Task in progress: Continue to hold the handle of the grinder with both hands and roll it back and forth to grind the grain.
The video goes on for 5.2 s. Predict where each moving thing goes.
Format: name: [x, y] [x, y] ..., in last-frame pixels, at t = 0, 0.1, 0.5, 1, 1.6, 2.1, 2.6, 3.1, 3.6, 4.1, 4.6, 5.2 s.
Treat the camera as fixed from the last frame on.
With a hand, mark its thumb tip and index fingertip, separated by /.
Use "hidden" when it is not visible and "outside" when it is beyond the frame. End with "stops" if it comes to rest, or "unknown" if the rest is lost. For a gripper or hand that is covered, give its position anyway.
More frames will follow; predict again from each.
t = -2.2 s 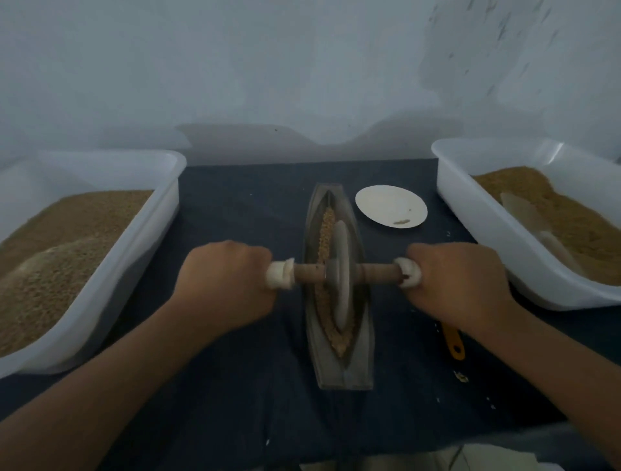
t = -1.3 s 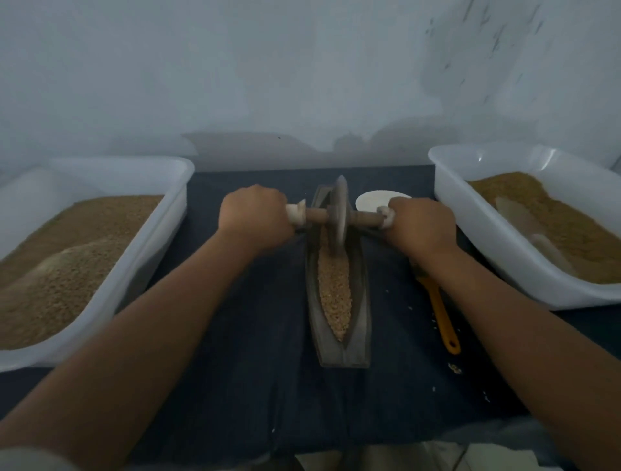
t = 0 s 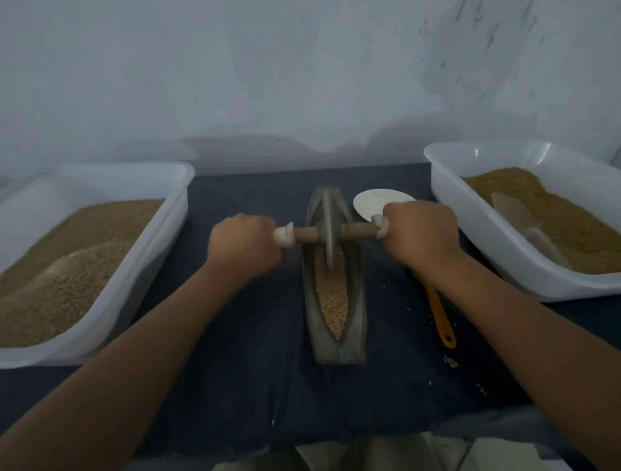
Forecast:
metal grinding wheel with wooden handles: [330, 233] [330, 261] [333, 218] [327, 225] [332, 216] [333, 235] [333, 261] [340, 273] [332, 263] [328, 243] [334, 225] [334, 233]
left hand: [277, 243]/[262, 247] [272, 274]/[253, 277] [285, 224]/[270, 226] [282, 232]/[266, 239] [289, 223]/[270, 225] [282, 241]/[263, 244] [272, 268]/[250, 272] [267, 281]/[250, 279] [266, 277]/[251, 278] [273, 253]/[257, 259] [279, 230]/[267, 233] [278, 240]/[265, 242]
right hand: [383, 223]/[395, 235] [389, 255]/[405, 263] [379, 211]/[391, 223] [382, 215]/[395, 226] [378, 211]/[390, 223] [377, 233]/[398, 242] [387, 262]/[406, 267] [392, 273]/[414, 280] [387, 262]/[406, 266] [381, 230]/[399, 245] [379, 223]/[391, 236] [382, 235]/[392, 245]

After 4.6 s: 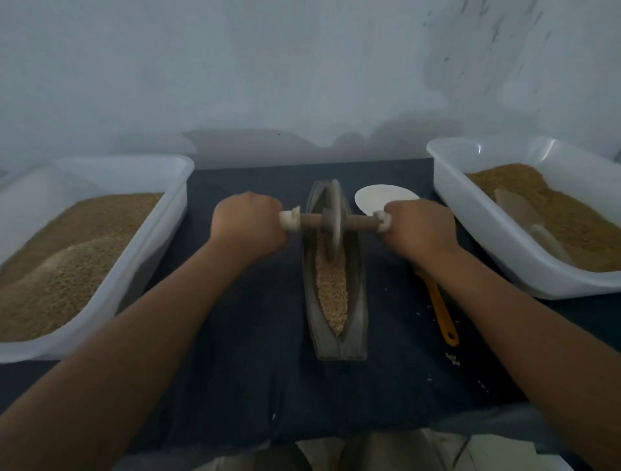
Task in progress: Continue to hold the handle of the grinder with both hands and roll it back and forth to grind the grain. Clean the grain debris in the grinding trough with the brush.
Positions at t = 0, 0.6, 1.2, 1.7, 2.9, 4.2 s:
metal grinding wheel with wooden handles: [335, 221] [335, 229] [330, 237] [337, 221] [334, 238] [323, 254]
left hand: [280, 225]/[267, 228] [278, 236]/[265, 237] [276, 251]/[259, 257] [281, 226]/[268, 226] [276, 247]/[261, 251] [279, 271]/[272, 279]
right hand: [381, 219]/[392, 232] [384, 232]/[393, 242] [379, 224]/[396, 237] [378, 226]/[394, 236] [384, 242]/[398, 248] [505, 186]/[489, 221]

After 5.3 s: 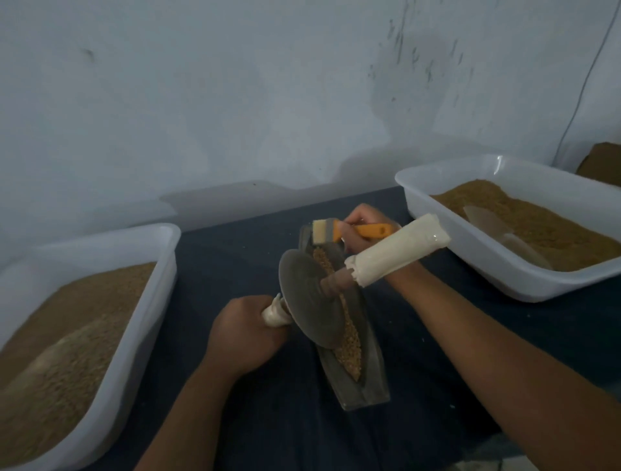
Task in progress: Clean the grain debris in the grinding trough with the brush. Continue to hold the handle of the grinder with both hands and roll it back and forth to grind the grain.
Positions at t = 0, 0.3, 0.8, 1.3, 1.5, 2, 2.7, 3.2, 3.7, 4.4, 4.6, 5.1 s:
metal grinding wheel with wooden handles: [312, 295] [312, 294] [315, 295] [311, 291] [309, 281] [323, 277] [317, 275] [313, 271] [315, 271] [316, 275] [316, 274] [336, 294]
orange-handled brush: [355, 231] [349, 238] [338, 235] [348, 248] [428, 236] [373, 302] [356, 299] [353, 292] [378, 280] [448, 296] [432, 312] [444, 320]
left hand: [286, 322]/[278, 326] [286, 322]/[275, 330] [287, 323]/[279, 328] [288, 319]/[279, 324] [288, 312]/[281, 317] [285, 308]/[275, 321] [278, 311]/[270, 319] [278, 305]/[269, 318] [276, 308]/[269, 316] [277, 301]/[268, 316] [277, 299]/[267, 316] [284, 310]/[272, 314]
right hand: [350, 224]/[348, 225] [334, 247]/[336, 250] [331, 226]/[343, 233] [334, 263]/[337, 252] [402, 232]/[394, 239] [351, 277]/[366, 300] [334, 273]/[353, 293] [335, 276]/[357, 292] [365, 250]/[380, 273] [448, 300]/[427, 284] [472, 315]/[424, 298] [387, 296]/[398, 290]

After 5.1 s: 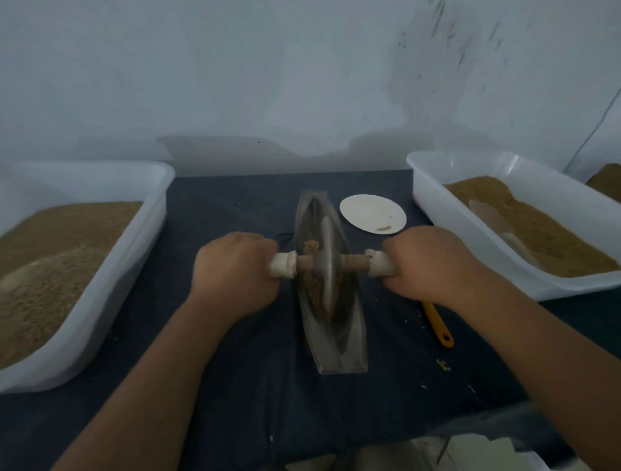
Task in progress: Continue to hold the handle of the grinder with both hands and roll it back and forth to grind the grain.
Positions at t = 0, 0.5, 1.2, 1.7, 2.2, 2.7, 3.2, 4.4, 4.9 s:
metal grinding wheel with wooden handles: [328, 263] [326, 240] [321, 265] [323, 242] [314, 232] [321, 227] [320, 228] [320, 223] [318, 229]
left hand: [272, 271]/[259, 272] [281, 250]/[270, 246] [264, 281]/[251, 282] [272, 251]/[260, 252] [271, 250]/[261, 251] [276, 236]/[262, 236] [275, 236]/[259, 237] [275, 231]/[262, 233] [271, 238]/[259, 238]
right hand: [379, 273]/[391, 269] [359, 236]/[377, 249] [370, 268]/[389, 268] [360, 238]/[380, 249] [362, 224]/[374, 229] [358, 220]/[373, 233] [361, 223]/[376, 235] [362, 221]/[375, 229] [363, 225]/[378, 235]

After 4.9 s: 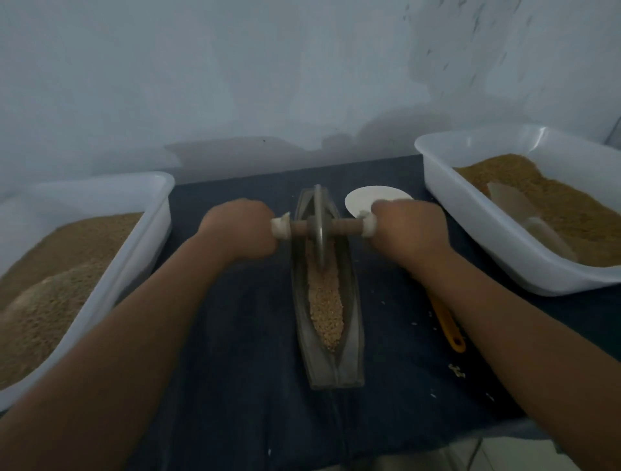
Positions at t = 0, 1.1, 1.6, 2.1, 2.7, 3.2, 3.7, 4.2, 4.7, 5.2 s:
metal grinding wheel with wooden handles: [319, 227] [324, 246] [322, 266] [321, 275] [329, 275] [322, 259] [320, 230] [319, 221] [318, 227] [321, 245]
left hand: [271, 240]/[259, 241] [269, 260]/[254, 262] [262, 291]/[250, 290] [253, 306]/[244, 304] [260, 295]/[246, 294] [262, 280]/[249, 280] [274, 245]/[258, 248] [273, 236]/[260, 238] [267, 245]/[258, 247] [269, 256]/[253, 262]
right hand: [367, 220]/[383, 230] [370, 239]/[388, 248] [379, 265]/[400, 267] [383, 270]/[397, 267] [381, 275]/[404, 273] [376, 253]/[397, 255] [368, 220]/[385, 231] [367, 211]/[381, 221] [371, 223]/[383, 228] [369, 236]/[386, 246]

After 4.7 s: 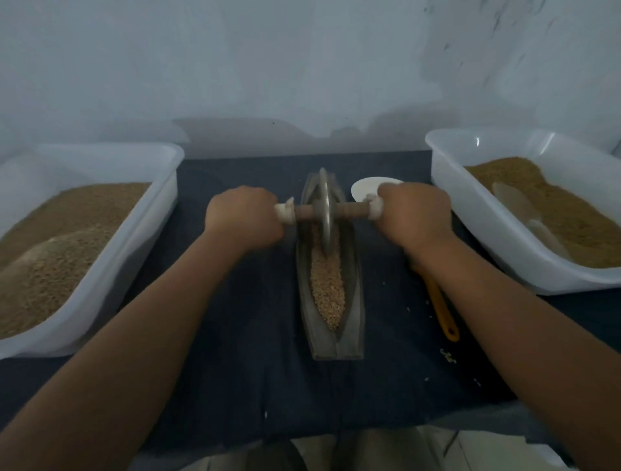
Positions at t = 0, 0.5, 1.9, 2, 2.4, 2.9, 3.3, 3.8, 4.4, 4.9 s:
metal grinding wheel with wooden handles: [325, 211] [327, 229] [330, 208] [328, 233] [328, 206] [327, 216] [329, 260] [331, 260] [329, 259] [324, 233]
left hand: [273, 225]/[264, 225] [274, 235]/[258, 239] [284, 214]/[268, 217] [274, 242]/[258, 244] [280, 213]/[266, 216] [275, 227]/[261, 232] [266, 269]/[244, 272] [264, 272]/[246, 270] [267, 270]/[243, 273] [271, 246]/[252, 250]
right hand: [377, 211]/[390, 216] [375, 223]/[391, 234] [374, 204]/[390, 216] [378, 227]/[397, 238] [372, 203]/[387, 212] [373, 207]/[390, 220] [389, 261]/[412, 260] [387, 258]/[410, 261] [388, 255]/[408, 259] [380, 222]/[399, 231]

